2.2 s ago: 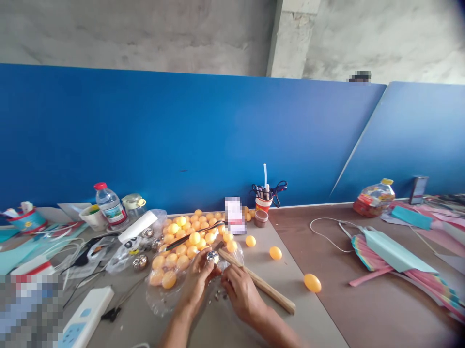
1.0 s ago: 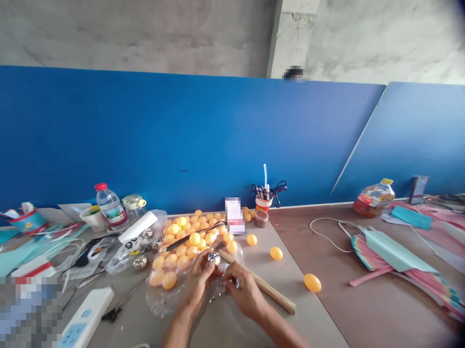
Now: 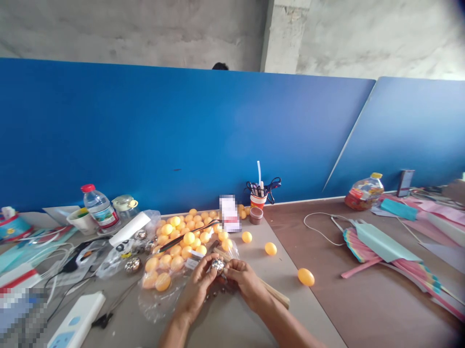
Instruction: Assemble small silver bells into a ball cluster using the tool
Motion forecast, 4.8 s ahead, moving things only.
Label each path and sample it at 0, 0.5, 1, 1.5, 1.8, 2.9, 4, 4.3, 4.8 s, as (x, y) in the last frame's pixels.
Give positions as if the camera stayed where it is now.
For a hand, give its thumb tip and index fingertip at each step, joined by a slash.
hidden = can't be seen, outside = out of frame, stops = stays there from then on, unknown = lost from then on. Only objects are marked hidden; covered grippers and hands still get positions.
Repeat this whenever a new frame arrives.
silver bell ball cluster: (217, 266) (218, 264) (205, 256) (205, 257) (206, 258) (217, 263) (200, 259) stops
left hand: (217, 267)/(218, 257) (217, 266)/(219, 256) (203, 258)/(202, 243) (203, 258)/(202, 244) (204, 259)/(205, 247) (214, 265)/(217, 255) (206, 258)/(206, 255) (204, 256)/(202, 253) (203, 257)/(201, 255)
right hand: (222, 269)/(227, 275) (222, 266)/(229, 272) (214, 302)/(211, 300) (217, 292)/(215, 298) (222, 272)/(223, 275) (220, 270)/(225, 272) (222, 287)/(216, 291) (216, 301)/(206, 293) (209, 298)/(210, 304)

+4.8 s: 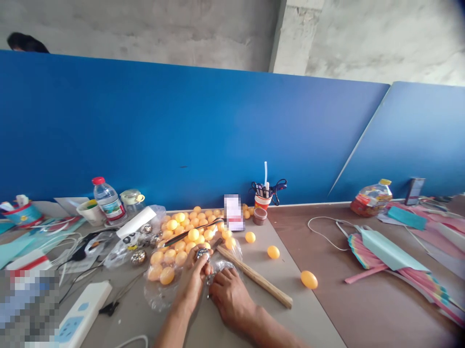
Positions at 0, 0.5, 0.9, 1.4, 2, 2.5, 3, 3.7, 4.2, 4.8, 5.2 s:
silver bell ball cluster: (202, 254) (206, 252) (209, 252) (210, 253) (218, 257) (221, 259) (222, 260) (211, 253) (212, 253) (213, 254) (210, 251)
left hand: (208, 253)/(206, 251) (207, 253)/(205, 241) (209, 254)/(208, 242) (209, 254)/(209, 244) (217, 257)/(217, 251) (222, 260)/(221, 253) (223, 265)/(221, 254) (211, 254)/(211, 249) (211, 254)/(210, 249) (212, 256)/(210, 249) (210, 254)/(207, 245)
right hand: (212, 294)/(212, 299) (228, 279)/(224, 279) (226, 281)/(222, 284) (227, 279)/(219, 279) (225, 265)/(228, 267) (225, 268)/(229, 270) (226, 266)/(232, 269) (224, 279)/(223, 280) (210, 300)/(212, 305) (216, 296)/(216, 302) (218, 294)/(212, 291)

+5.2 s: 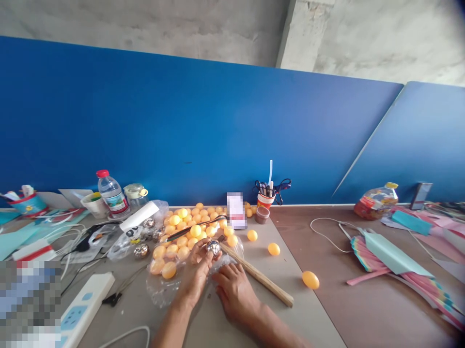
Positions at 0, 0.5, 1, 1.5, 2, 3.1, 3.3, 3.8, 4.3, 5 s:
silver bell ball cluster: (213, 247) (213, 248) (220, 254) (223, 258) (225, 260) (216, 251) (216, 251) (213, 251) (209, 248) (203, 245)
wooden-handled hammer: (252, 270) (252, 270) (252, 270) (252, 270) (252, 270) (242, 259) (239, 251) (233, 254) (239, 249) (240, 245)
left hand: (213, 250)/(209, 241) (212, 252)/(209, 243) (221, 257)/(219, 247) (226, 263)/(226, 251) (229, 267)/(228, 254) (214, 254)/(213, 240) (215, 254)/(214, 242) (216, 252)/(213, 243) (212, 251)/(208, 242) (201, 245)/(201, 236)
right hand: (219, 289)/(213, 286) (215, 293)/(215, 299) (231, 260)/(234, 264) (231, 260)/(234, 264) (231, 260)/(235, 262) (244, 264)/(240, 262) (245, 257)/(242, 262) (242, 257)/(247, 267) (244, 255)/(248, 265) (247, 252)/(246, 259)

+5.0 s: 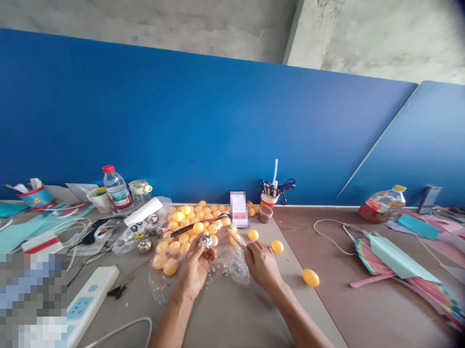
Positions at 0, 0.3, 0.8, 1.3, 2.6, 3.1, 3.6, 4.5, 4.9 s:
silver bell ball cluster: (206, 243) (207, 242) (208, 242) (210, 243) (214, 246) (215, 247) (217, 248) (221, 251) (222, 252)
wooden-handled hammer: (243, 244) (241, 258) (267, 275) stops
left hand: (204, 242)/(204, 234) (204, 243)/(205, 235) (204, 241)/(207, 239) (208, 245)/(208, 236) (212, 247)/(211, 237) (214, 248)/(212, 236) (216, 250)/(214, 241) (223, 255)/(221, 244) (225, 258)/(224, 242)
right hand: (249, 251)/(248, 257) (245, 259)/(244, 259) (228, 279)/(225, 281) (231, 273)/(225, 272) (235, 265)/(233, 267) (233, 270)/(229, 272) (233, 261)/(233, 262) stops

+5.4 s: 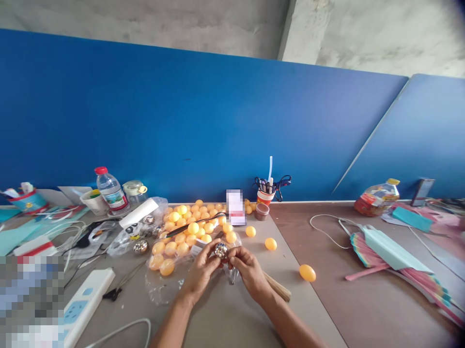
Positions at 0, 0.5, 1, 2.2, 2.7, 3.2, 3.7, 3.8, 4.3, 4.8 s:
right hand: (229, 256)/(231, 260) (229, 265)/(227, 268) (231, 269)/(223, 269) (228, 256)/(231, 257) (226, 258)/(229, 261) (225, 257)/(229, 262) (226, 260)/(229, 262) (226, 260)/(229, 261) (225, 258)/(233, 258) (239, 247)/(239, 247)

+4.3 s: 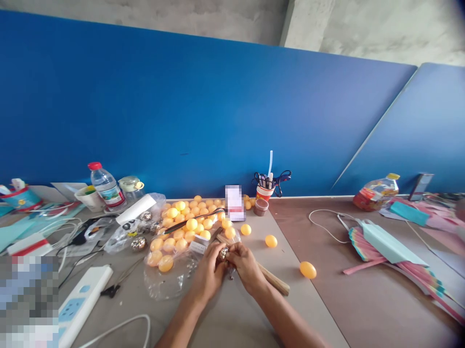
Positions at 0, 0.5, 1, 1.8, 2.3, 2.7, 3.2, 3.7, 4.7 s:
silver bell ball cluster: (224, 253) (218, 246) (214, 245) (206, 239) (205, 240) (202, 238) (198, 247) (196, 249) (202, 251)
wooden-handled hammer: (261, 270) (261, 270) (239, 252) (236, 243) (230, 248) (238, 243) (226, 252) (226, 252) (238, 235)
left hand: (221, 264)/(228, 245) (222, 251)/(219, 238) (214, 244)/(212, 236) (212, 242)/(204, 234) (210, 242)/(202, 234) (203, 238)/(202, 231) (194, 234)/(201, 238) (192, 235)/(202, 241) (197, 236)/(205, 244)
right hand: (225, 254)/(233, 254) (238, 243)/(239, 243) (243, 257)/(240, 252) (239, 252)/(244, 260) (237, 254)/(243, 261) (238, 250)/(243, 258) (232, 257)/(238, 264) (232, 256)/(237, 265) (241, 243)/(241, 247)

